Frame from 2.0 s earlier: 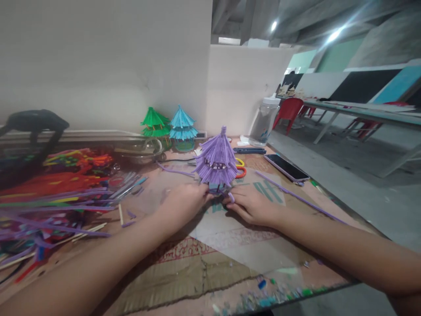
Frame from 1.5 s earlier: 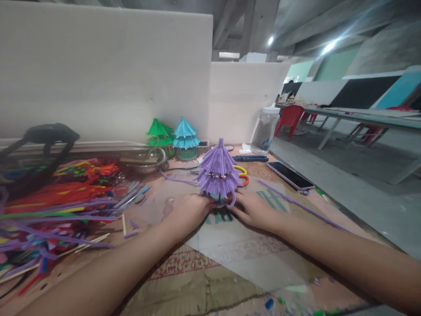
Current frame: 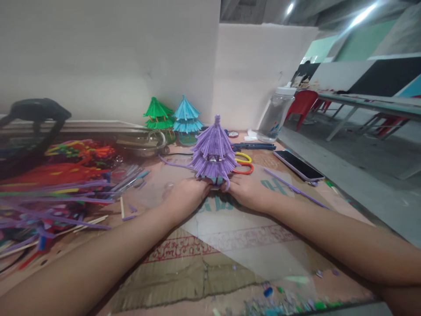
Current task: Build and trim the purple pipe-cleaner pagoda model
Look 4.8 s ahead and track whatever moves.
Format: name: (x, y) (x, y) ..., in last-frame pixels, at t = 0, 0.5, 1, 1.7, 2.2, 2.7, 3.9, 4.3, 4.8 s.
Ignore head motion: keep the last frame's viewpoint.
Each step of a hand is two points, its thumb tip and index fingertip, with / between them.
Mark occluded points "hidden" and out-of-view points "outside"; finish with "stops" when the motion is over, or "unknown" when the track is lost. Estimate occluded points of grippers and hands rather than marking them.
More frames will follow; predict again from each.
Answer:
purple pipe cleaner: (223, 187) (221, 188) (220, 188) (224, 187) (223, 190) (216, 195) (220, 182) (221, 182) (216, 183)
left hand: (208, 187)/(207, 186) (203, 187)/(200, 185) (205, 186)/(204, 186) (210, 192)/(209, 190) (215, 193)/(214, 192) (210, 188)/(208, 194) (202, 185)/(201, 181) (208, 187)/(207, 186) (207, 186)/(205, 185)

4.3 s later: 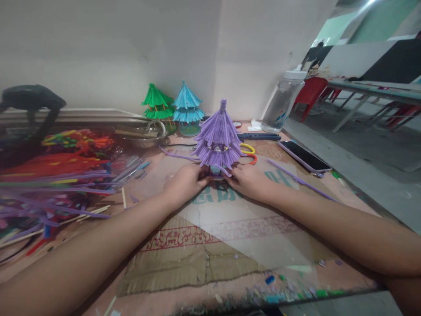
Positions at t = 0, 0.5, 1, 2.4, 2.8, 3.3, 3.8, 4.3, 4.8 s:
purple pipe-cleaner pagoda: (218, 141) (220, 141) (220, 143) (220, 143) (221, 144) (223, 144) (231, 147) (230, 147) (222, 146)
purple pipe cleaner: (224, 173) (218, 174) (222, 177) (221, 178) (220, 182) (222, 178) (226, 183) (232, 181) (226, 181)
left hand: (210, 178)/(209, 177) (208, 177)/(207, 176) (227, 180)/(225, 191) (215, 176)/(218, 174) (214, 173)/(219, 172) (213, 178)/(222, 174) (215, 180)/(221, 179) (218, 180)/(219, 178) (216, 184)/(219, 182)
right hand: (224, 175)/(227, 177) (225, 178)/(225, 178) (225, 182)/(225, 181) (224, 181)/(223, 180) (227, 180)/(224, 182) (228, 172)/(231, 174) (234, 178)/(232, 177) (254, 186)/(253, 187) (243, 176)/(243, 174)

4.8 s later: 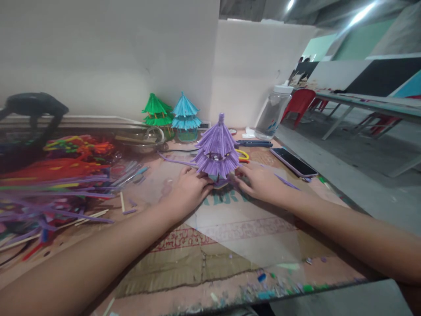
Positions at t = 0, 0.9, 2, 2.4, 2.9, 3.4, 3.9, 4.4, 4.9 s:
purple pipe-cleaner pagoda: (218, 152) (220, 151) (219, 151) (222, 152) (220, 151) (209, 149) stops
purple pipe cleaner: (222, 185) (220, 186) (221, 186) (219, 185) (218, 185) (210, 180) (219, 181) (217, 189) (221, 193)
left hand: (212, 188)/(214, 186) (214, 186)/(214, 184) (217, 185)/(214, 185) (206, 185)/(204, 180) (208, 179)/(209, 179) (186, 169)/(185, 170) (207, 191)/(214, 187) (214, 191)/(210, 190) (211, 190)/(210, 188)
right hand: (238, 180)/(237, 178) (230, 190)/(226, 186) (231, 189)/(228, 188) (231, 183)/(229, 184) (233, 184)/(228, 185) (228, 184)/(225, 186) (225, 188)/(225, 188) (223, 185)/(221, 190) (227, 189)/(228, 195)

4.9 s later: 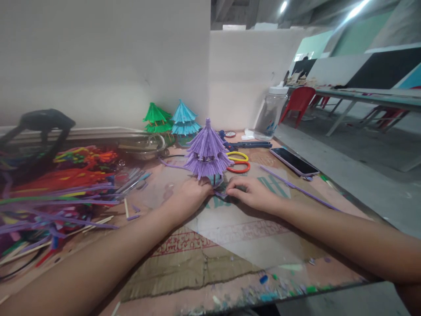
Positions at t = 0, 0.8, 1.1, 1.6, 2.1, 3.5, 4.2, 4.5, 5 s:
purple pipe-cleaner pagoda: (208, 155) (210, 156) (213, 155) (212, 154) (213, 154) (217, 158) (215, 157) (215, 157) (219, 157)
purple pipe cleaner: (221, 196) (213, 188) (214, 188) (215, 187) (215, 187) (217, 194) (218, 192) (218, 193) (220, 197)
left hand: (212, 193)/(210, 191) (206, 189)/(205, 191) (206, 184)/(205, 187) (209, 189)/(208, 189) (209, 185)/(211, 185) (207, 187)/(208, 189) (205, 194)/(208, 190) (208, 192)/(210, 191) (209, 193)/(213, 193)
right hand: (226, 191)/(227, 197) (222, 184)/(219, 187) (221, 184)/(218, 186) (220, 183)/(215, 183) (220, 182)/(215, 183) (226, 194)/(223, 200) (226, 193)/(225, 198) (224, 194)/(223, 197) (222, 199)/(221, 202)

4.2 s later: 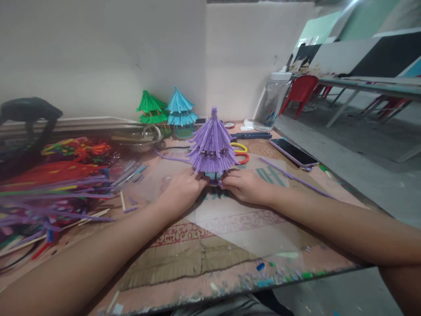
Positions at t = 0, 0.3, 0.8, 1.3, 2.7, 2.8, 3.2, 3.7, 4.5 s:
left hand: (203, 185)/(206, 182) (206, 184)/(208, 183) (208, 185)/(211, 184) (210, 184)/(211, 185) (198, 174)/(198, 175) (204, 175)/(202, 177) (215, 184)/(215, 184) (202, 174)/(199, 178) (200, 178)/(198, 179)
right hand: (224, 184)/(223, 189) (223, 186)/(221, 188) (221, 190)/(219, 194) (223, 192)/(220, 195) (221, 179)/(218, 180) (221, 179)/(218, 180) (214, 184)/(218, 177) (218, 177)/(217, 176) (221, 178)/(218, 183)

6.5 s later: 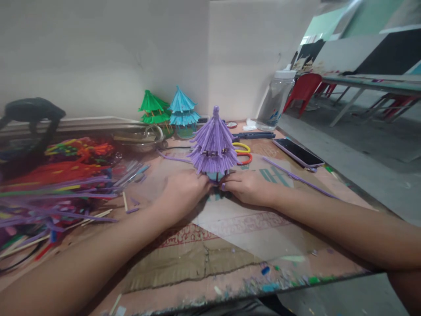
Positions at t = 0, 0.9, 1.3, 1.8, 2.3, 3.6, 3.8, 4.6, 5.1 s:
left hand: (210, 185)/(204, 185) (217, 189)/(216, 184) (207, 183)/(209, 181) (227, 189)/(225, 186) (222, 186)/(216, 187) (207, 194)/(207, 193) (207, 193)/(207, 193) (212, 186)/(207, 186) (207, 181)/(204, 181)
right hand: (228, 186)/(221, 191) (222, 184)/(224, 185) (227, 180)/(223, 181) (225, 183)/(224, 184) (224, 184)/(225, 185) (221, 179)/(217, 177) (222, 182)/(218, 182) (221, 185)/(219, 187) (221, 185)/(219, 186)

